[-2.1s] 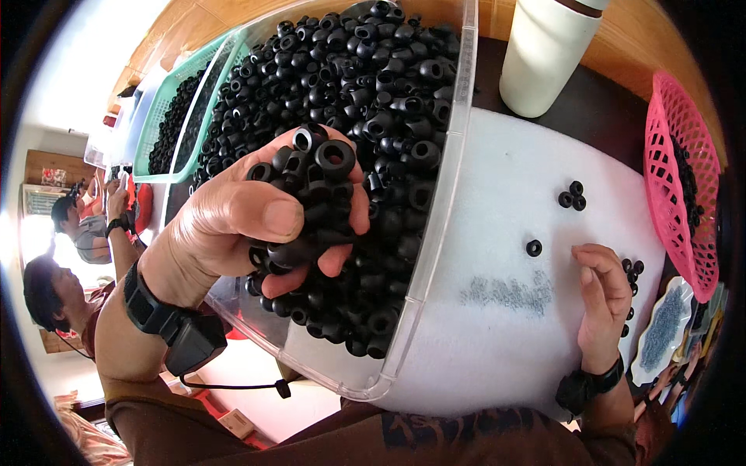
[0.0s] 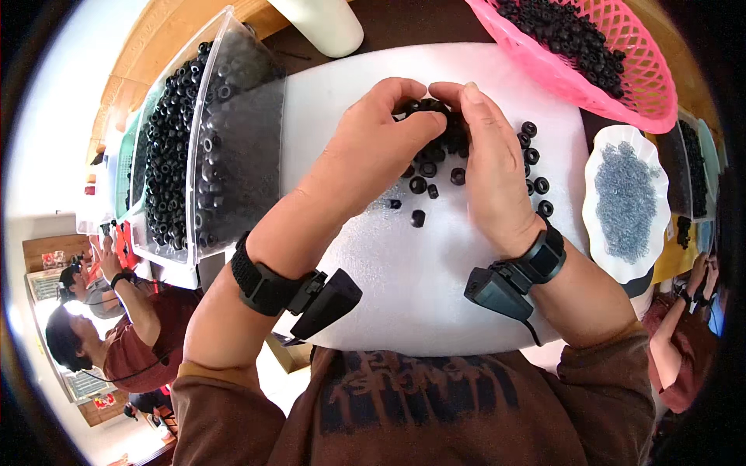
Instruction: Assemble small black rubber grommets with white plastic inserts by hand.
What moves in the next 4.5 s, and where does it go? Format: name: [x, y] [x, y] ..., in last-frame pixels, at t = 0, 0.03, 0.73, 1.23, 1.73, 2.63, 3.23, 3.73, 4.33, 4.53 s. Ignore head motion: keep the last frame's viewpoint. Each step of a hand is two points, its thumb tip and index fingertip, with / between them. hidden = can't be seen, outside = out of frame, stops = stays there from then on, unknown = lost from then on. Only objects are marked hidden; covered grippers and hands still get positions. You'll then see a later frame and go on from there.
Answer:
handful of black grommets: hidden hidden hidden hidden [221, 181] [168, 183] [395, 137] [440, 141] [442, 164] [442, 164]
left hand: [439, 122]/[429, 100] [436, 124]/[426, 100] [189, 175]/[199, 167] [218, 172]/[225, 164] [221, 177]/[229, 157] [173, 157]/[176, 150] [418, 112]/[418, 101] [434, 152]/[438, 119] [447, 263]/[462, 255] [444, 270]/[459, 265]
right hand: [475, 89]/[437, 92] [476, 90]/[437, 92] [501, 91]/[451, 89] [503, 93]/[458, 92] [492, 95]/[453, 93] [487, 102]/[452, 95] [492, 96]/[453, 93] [496, 95]/[456, 94] [503, 86]/[452, 92] [505, 83]/[442, 88]

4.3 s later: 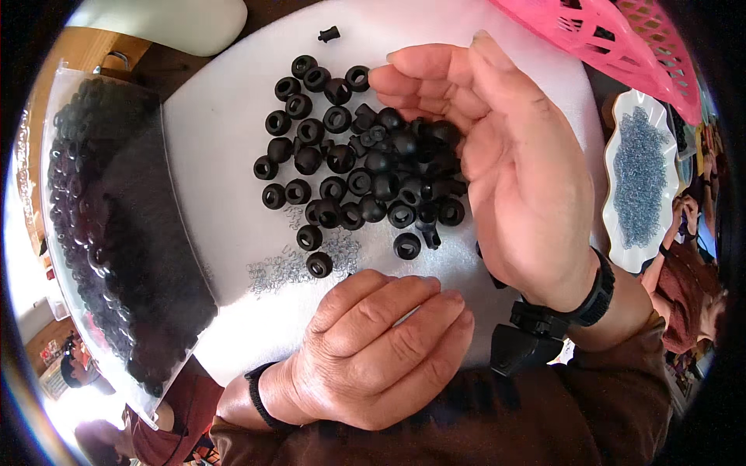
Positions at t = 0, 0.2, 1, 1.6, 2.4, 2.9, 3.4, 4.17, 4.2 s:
round black grommet: hidden hidden hidden hidden [359, 262] [377, 263] [410, 223] [376, 255] [380, 255]
left hand: [440, 326]/[459, 321] [437, 335]/[458, 334] [441, 351]/[463, 336] [470, 291]/[496, 263] [327, 282]/[317, 246] [239, 298]/[238, 274] [286, 258]/[284, 215] [293, 223]/[289, 201] [293, 222]/[289, 200]
right hand: [506, 45]/[402, 62] [526, 43]/[386, 65] [590, 62]/[454, 57] [569, 68]/[443, 69] [374, 313]/[318, 225] [368, 311]/[367, 221] [402, 262]/[399, 181] [382, 267]/[372, 222] [382, 272]/[375, 225]

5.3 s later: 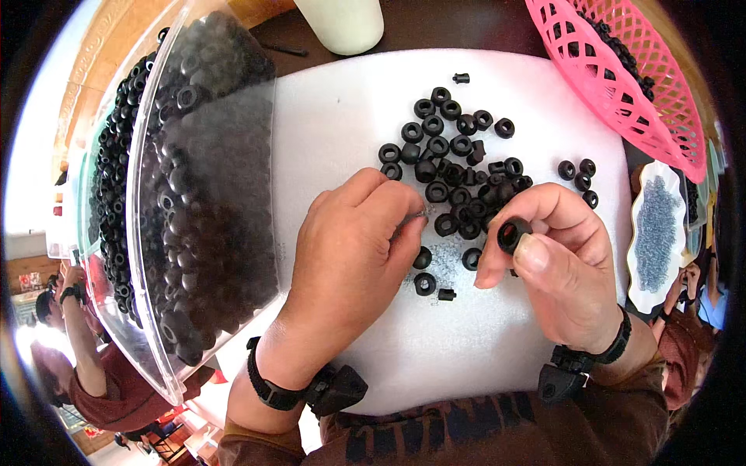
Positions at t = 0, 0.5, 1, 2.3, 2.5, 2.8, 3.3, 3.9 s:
round black grommet: [514, 235] [506, 242] [492, 248] [494, 240] [501, 236] [512, 231] [502, 253] hidden
small metal spring: [417, 216] [442, 240] [466, 267] [475, 268] [471, 264] [473, 260] [434, 276] [450, 274]
left hand: [408, 226]/[408, 214] [424, 257]/[419, 237] [431, 277]/[451, 256] [447, 274]/[464, 254] [447, 277]/[462, 251] [431, 275]/[444, 256] [408, 280]/[422, 259] [422, 276]/[436, 260]
right hand: [534, 234]/[504, 222] [525, 253]/[498, 232] [494, 283]/[492, 235] [491, 269]/[494, 228] [497, 269]/[500, 226] [504, 260]/[507, 218] [514, 271]/[491, 238] [489, 267]/[462, 263]

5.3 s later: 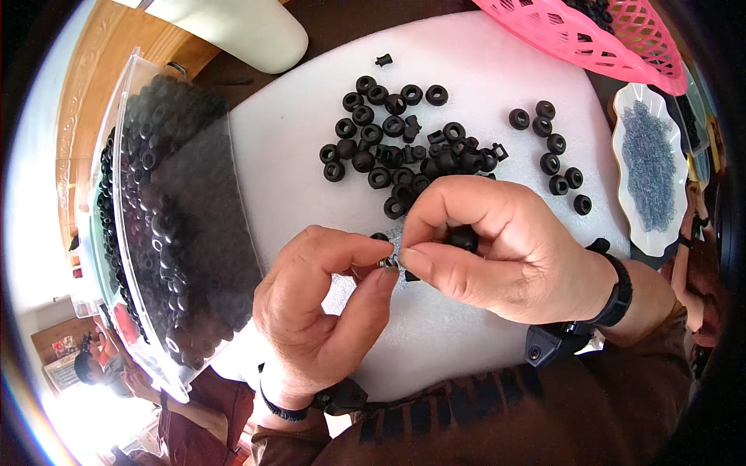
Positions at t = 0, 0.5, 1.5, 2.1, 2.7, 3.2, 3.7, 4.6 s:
round black grommet: [462, 239] [462, 235] hidden [416, 232] [408, 238] [408, 246] [398, 233] [414, 204]
small metal spring: [390, 261] [386, 255] [386, 269] [356, 266] [381, 270] [385, 256] [389, 242] [402, 210]
left hand: [381, 271]/[378, 248] [370, 264]/[361, 268] [379, 278]/[371, 253] [355, 274]/[340, 254] [377, 279]/[361, 254] [368, 267]/[377, 238] [384, 255]/[379, 206] [400, 286]/[405, 274]
right hand: [414, 267]/[414, 258] [416, 265]/[418, 254] [417, 256]/[395, 254] [427, 228]/[384, 216] [439, 201]/[382, 218] [435, 210]/[391, 223] [425, 229]/[378, 219] [438, 198]/[396, 181]

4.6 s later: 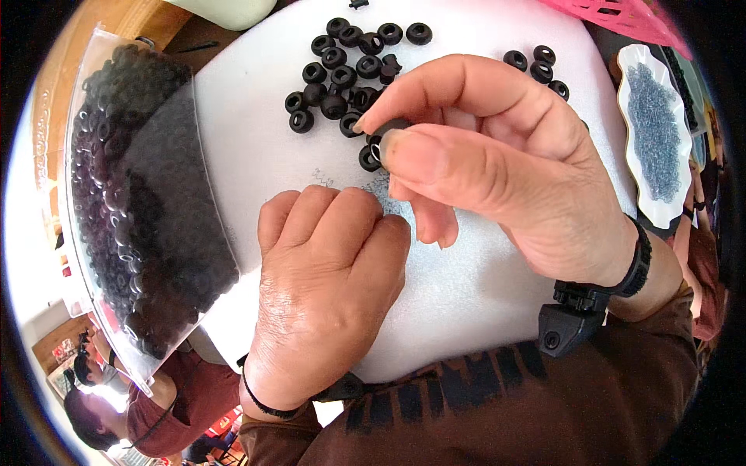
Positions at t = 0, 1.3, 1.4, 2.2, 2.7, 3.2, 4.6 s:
round black grommet: [390, 139] [383, 201] [382, 203] [395, 213] [400, 208] [408, 212] [389, 216]
small black plunger insert: hidden [348, 212] [345, 213] [372, 217] [366, 207] [383, 213] hidden
left hand: [382, 253]/[387, 239] [342, 231]/[327, 181] [337, 233]/[324, 183] [344, 233]/[352, 198] [354, 222]/[347, 186] [372, 227]/[343, 185] [366, 218]/[355, 172]
right hand: [422, 125]/[367, 115] [408, 217]/[363, 179] [406, 229]/[359, 177] [404, 235]/[374, 192] [408, 235]/[372, 180] [413, 245]/[382, 187] [404, 184]/[378, 189]

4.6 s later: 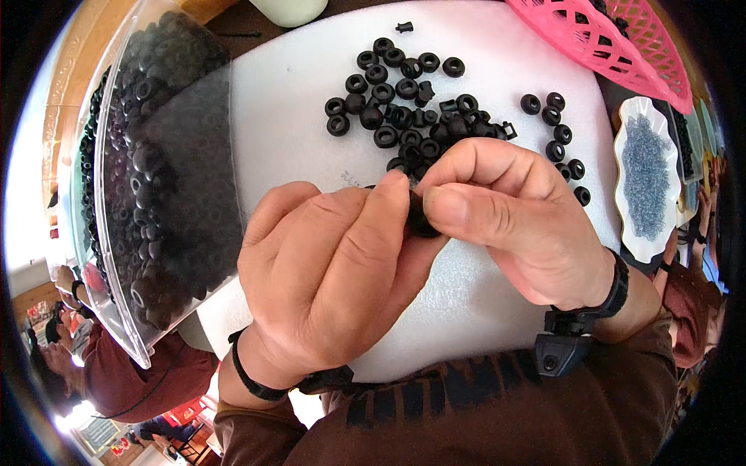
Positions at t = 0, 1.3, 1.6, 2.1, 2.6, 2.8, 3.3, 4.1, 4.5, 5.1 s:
round black grommet: [422, 217] [437, 213] [434, 219] [451, 206] [442, 210] [437, 215] [445, 233] [443, 255] [424, 243] hidden
left hand: [392, 219]/[400, 176] [423, 223]/[409, 167] [414, 225]/[397, 186] [424, 207]/[410, 173] [436, 219]/[418, 180] [430, 222]/[422, 184] [435, 241]/[415, 229] [415, 232]/[409, 261] [375, 220]/[388, 254] unknown
right hand: [447, 190]/[418, 192] [456, 188]/[440, 192] [447, 197]/[441, 208] [472, 170]/[468, 206] [471, 174]/[453, 181] [467, 183]/[451, 179] [470, 172]/[442, 195] [456, 235]/[454, 221] [473, 220]/[459, 219] [413, 361]/[413, 341]

